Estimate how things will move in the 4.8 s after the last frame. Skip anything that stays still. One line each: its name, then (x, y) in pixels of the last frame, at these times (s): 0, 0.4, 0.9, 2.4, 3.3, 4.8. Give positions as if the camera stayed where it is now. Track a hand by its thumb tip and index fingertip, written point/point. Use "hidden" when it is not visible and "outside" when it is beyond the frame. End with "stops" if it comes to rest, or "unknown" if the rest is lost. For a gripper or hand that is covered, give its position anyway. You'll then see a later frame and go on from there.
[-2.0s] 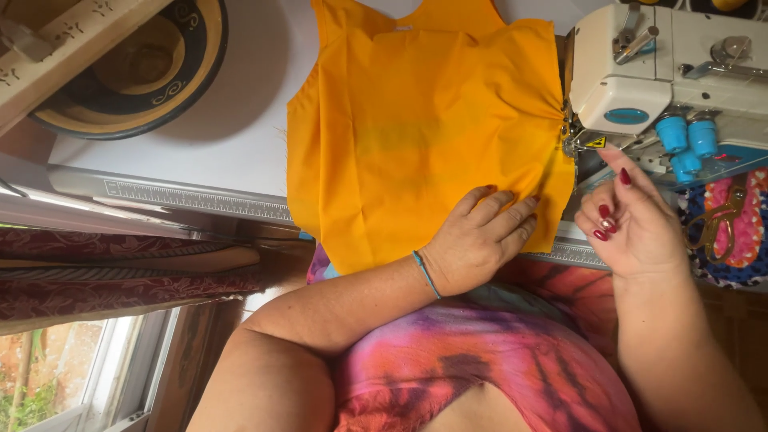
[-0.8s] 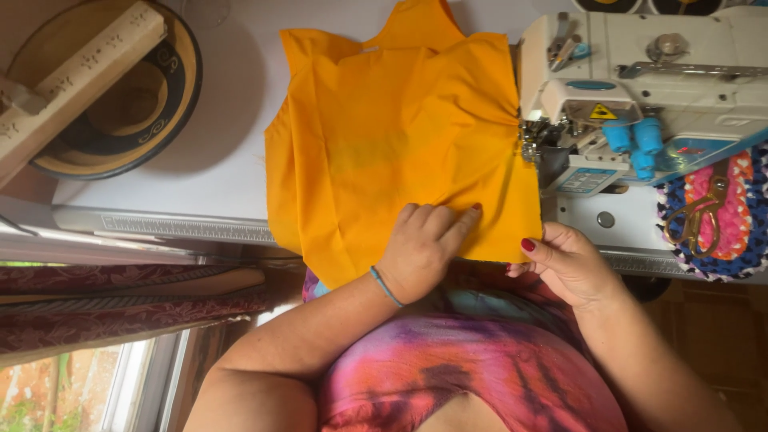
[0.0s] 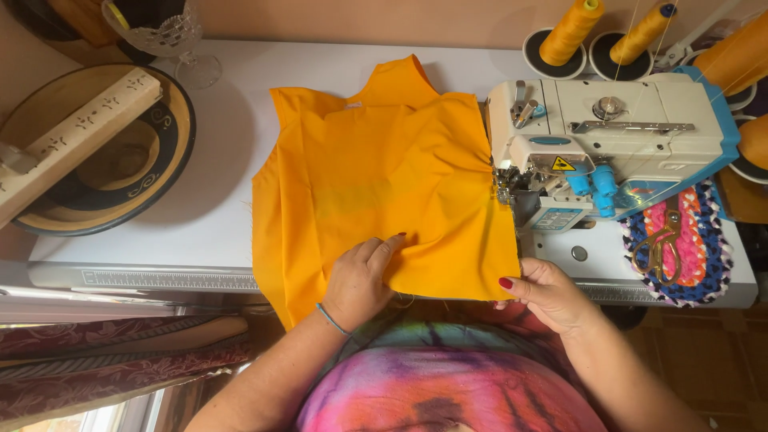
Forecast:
orange sleeveless top: (384, 192) (374, 175) (371, 175) (383, 173) (389, 173) (380, 166)
left hand: (396, 266)/(400, 238) (354, 213)/(358, 216) (403, 309)/(411, 244) (486, 127)/(484, 100) (476, 132)/(477, 132) (480, 122)/(471, 118)

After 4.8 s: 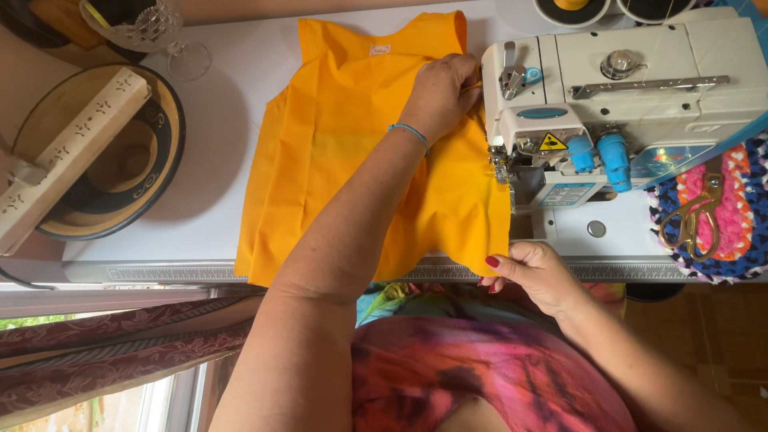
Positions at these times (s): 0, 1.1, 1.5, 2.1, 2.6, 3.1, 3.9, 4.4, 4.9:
orange sleeveless top: (366, 150) (372, 146) (369, 145) (363, 157) (356, 163) (359, 162) (339, 161) (343, 167) (358, 166)
gold-handled scissors: (703, 206) (703, 206) (703, 206) (703, 206) (703, 206) (703, 206) (703, 206) (695, 215) (740, 213)
left hand: (474, 90)/(462, 88) (474, 92)/(461, 89) (475, 93)/(461, 89) (469, 93)/(449, 96) (440, 89)/(429, 102) (440, 89)/(425, 104) (449, 89)/(428, 106) (447, 95)/(432, 108) (449, 104)/(439, 110)
right hand: (491, 263)/(484, 272) (491, 259)/(492, 270) (493, 259)/(491, 268) (500, 258)/(497, 263) (498, 254)/(493, 254) (502, 250)/(499, 258) (690, 231)/(695, 224) (661, 240)/(702, 197) (706, 228)/(738, 212)

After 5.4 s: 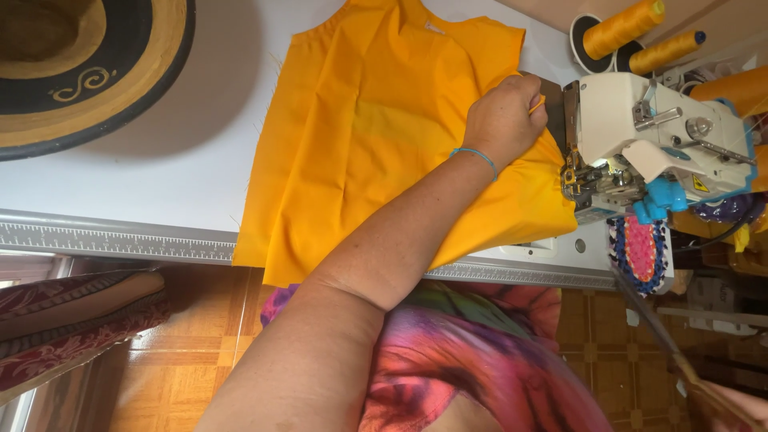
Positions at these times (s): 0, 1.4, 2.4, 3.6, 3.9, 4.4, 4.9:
orange sleeveless top: (402, 142) (397, 142) (401, 138) (427, 140) (436, 138) (461, 133) (477, 135)
gold-handled scissors: (674, 353) (569, 247) (566, 234) (674, 260) (669, 249) (715, 258) (715, 258)
left hand: (535, 107)/(527, 113) (545, 105)/(532, 107) (532, 118)/(529, 114) (557, 91)/(546, 97) (550, 86)/(548, 77) (551, 163)/(552, 134) (557, 160)/(568, 125)
right hand: (763, 398)/(732, 365) (588, 276)/(580, 320) (564, 263)/(558, 286) (647, 284)/(656, 276) (642, 268)/(648, 252) (540, 252)/(538, 238) (544, 263)/(543, 278)

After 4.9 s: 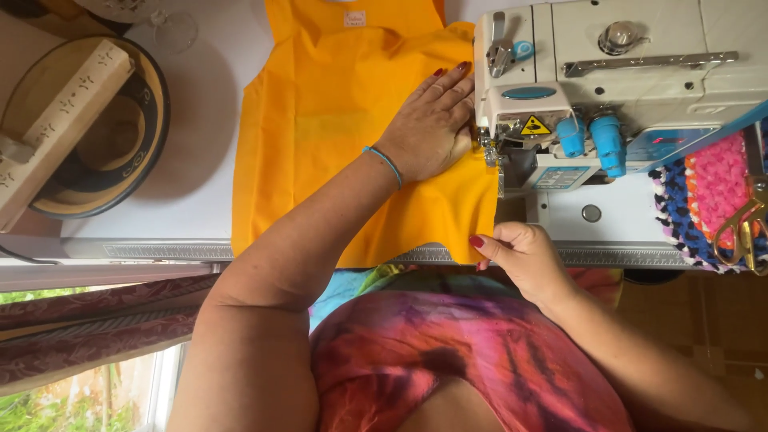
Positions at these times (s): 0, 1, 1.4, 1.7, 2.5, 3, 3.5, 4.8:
orange sleeveless top: (360, 132) (365, 138) (370, 149) (371, 153) (382, 151) (356, 142) (356, 133) (357, 125)
left hand: (475, 129)/(485, 87) (456, 153)/(461, 134) (479, 246)/(485, 237) (457, 240)/(460, 234) (487, 263)/(486, 259) (466, 166)/(472, 139) (471, 126)/(486, 93) (470, 119)/(487, 82)
right hand: (473, 243)/(477, 258) (477, 246)/(485, 253) (469, 251)/(476, 252) (477, 274)/(478, 257) (490, 235)/(476, 244) (484, 240)/(473, 248) (483, 241)/(483, 259) (490, 235)/(492, 253)

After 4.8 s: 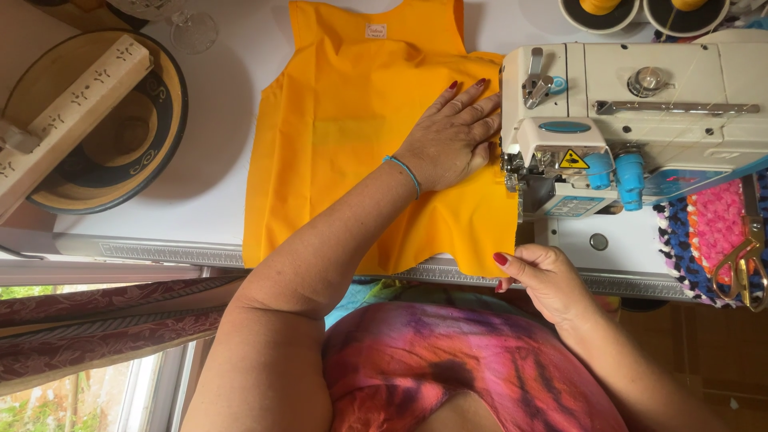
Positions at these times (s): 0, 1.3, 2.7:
orange sleeveless top: (378, 142) (381, 131) (380, 115)
left hand: (491, 144)/(509, 111) (493, 120)/(507, 86) (497, 142)/(507, 96)
right hand: (501, 258)/(503, 276) (508, 237)/(510, 253) (574, 235)/(570, 250)

